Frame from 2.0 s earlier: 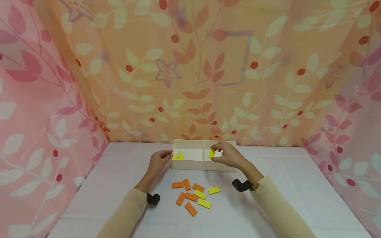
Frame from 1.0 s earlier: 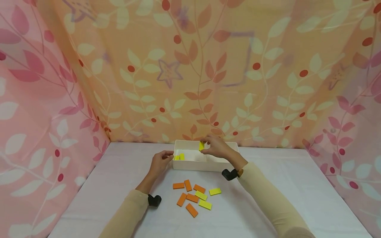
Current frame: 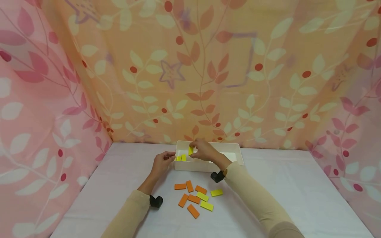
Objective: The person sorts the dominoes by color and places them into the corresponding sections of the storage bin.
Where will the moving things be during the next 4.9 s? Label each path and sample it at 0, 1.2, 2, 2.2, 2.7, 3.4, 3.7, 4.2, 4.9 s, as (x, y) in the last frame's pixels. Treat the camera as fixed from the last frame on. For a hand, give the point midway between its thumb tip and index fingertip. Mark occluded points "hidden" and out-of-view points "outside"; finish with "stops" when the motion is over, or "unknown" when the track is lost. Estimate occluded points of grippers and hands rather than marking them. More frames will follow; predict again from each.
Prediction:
right hand: (189, 153) (187, 155) (190, 155) (193, 159) (199, 171) (209, 182) (212, 186) (215, 193) (214, 195)

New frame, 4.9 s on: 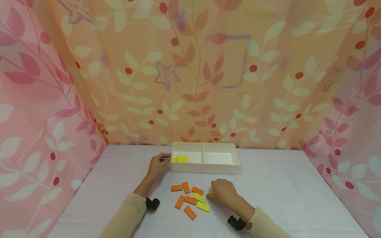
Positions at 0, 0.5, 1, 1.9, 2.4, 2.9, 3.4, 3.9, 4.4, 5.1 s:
yellow domino: (211, 192) (211, 192) (211, 192) (213, 190) (212, 188) (212, 186) (212, 185) (213, 181) (214, 178) (214, 172)
right hand: (210, 196) (211, 198) (211, 197) (212, 192) (211, 190) (210, 190) (210, 188) (211, 185) (211, 181) (212, 174)

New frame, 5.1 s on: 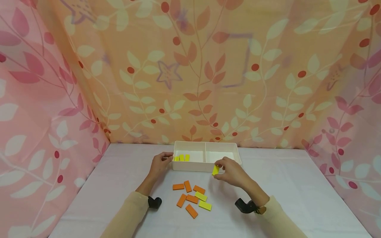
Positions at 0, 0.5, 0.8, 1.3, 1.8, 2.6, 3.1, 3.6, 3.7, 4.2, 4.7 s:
yellow domino: (215, 171) (214, 166) (214, 164) (213, 160) (211, 157) (204, 153) (196, 150) (192, 149) (191, 150) (190, 154) (191, 158)
right hand: (214, 173) (213, 168) (212, 166) (211, 162) (209, 159) (201, 156) (194, 151) (190, 151) (189, 152) (188, 156) (190, 157)

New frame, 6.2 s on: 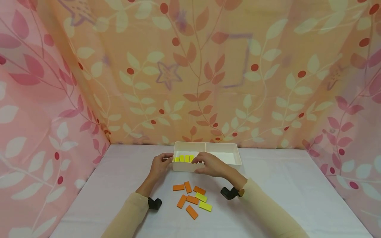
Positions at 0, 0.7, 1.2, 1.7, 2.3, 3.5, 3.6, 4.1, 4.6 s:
yellow domino: (201, 197) (201, 197) (201, 197) (201, 198) (203, 197) (202, 192) (202, 191) (202, 188) (202, 187)
right hand: (193, 169) (196, 190) (198, 199) (199, 199) (201, 200) (200, 194) (199, 194) (200, 191) (200, 190)

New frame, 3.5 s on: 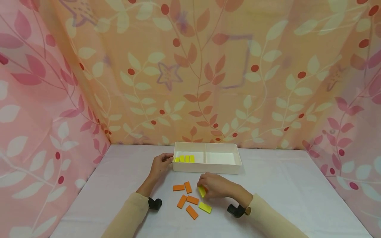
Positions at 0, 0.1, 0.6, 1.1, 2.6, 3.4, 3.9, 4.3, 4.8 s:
yellow domino: (202, 192) (202, 191) (202, 189) (202, 187) (204, 173) (204, 161) (203, 158) (203, 155) (201, 152)
right hand: (200, 195) (199, 194) (200, 192) (200, 190) (202, 175) (203, 164) (202, 161) (201, 158) (199, 156)

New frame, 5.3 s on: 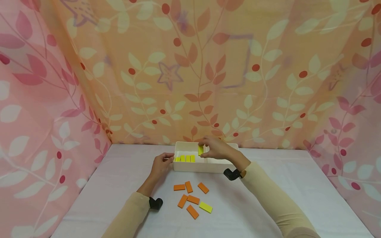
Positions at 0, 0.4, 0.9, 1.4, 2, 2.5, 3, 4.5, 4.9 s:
yellow domino: (201, 150) (199, 150) (198, 150) (197, 151) (195, 153) (196, 154) (196, 158) stops
right hand: (198, 153) (196, 152) (195, 152) (194, 153) (193, 156) (193, 157) (194, 159) (195, 165) (194, 176)

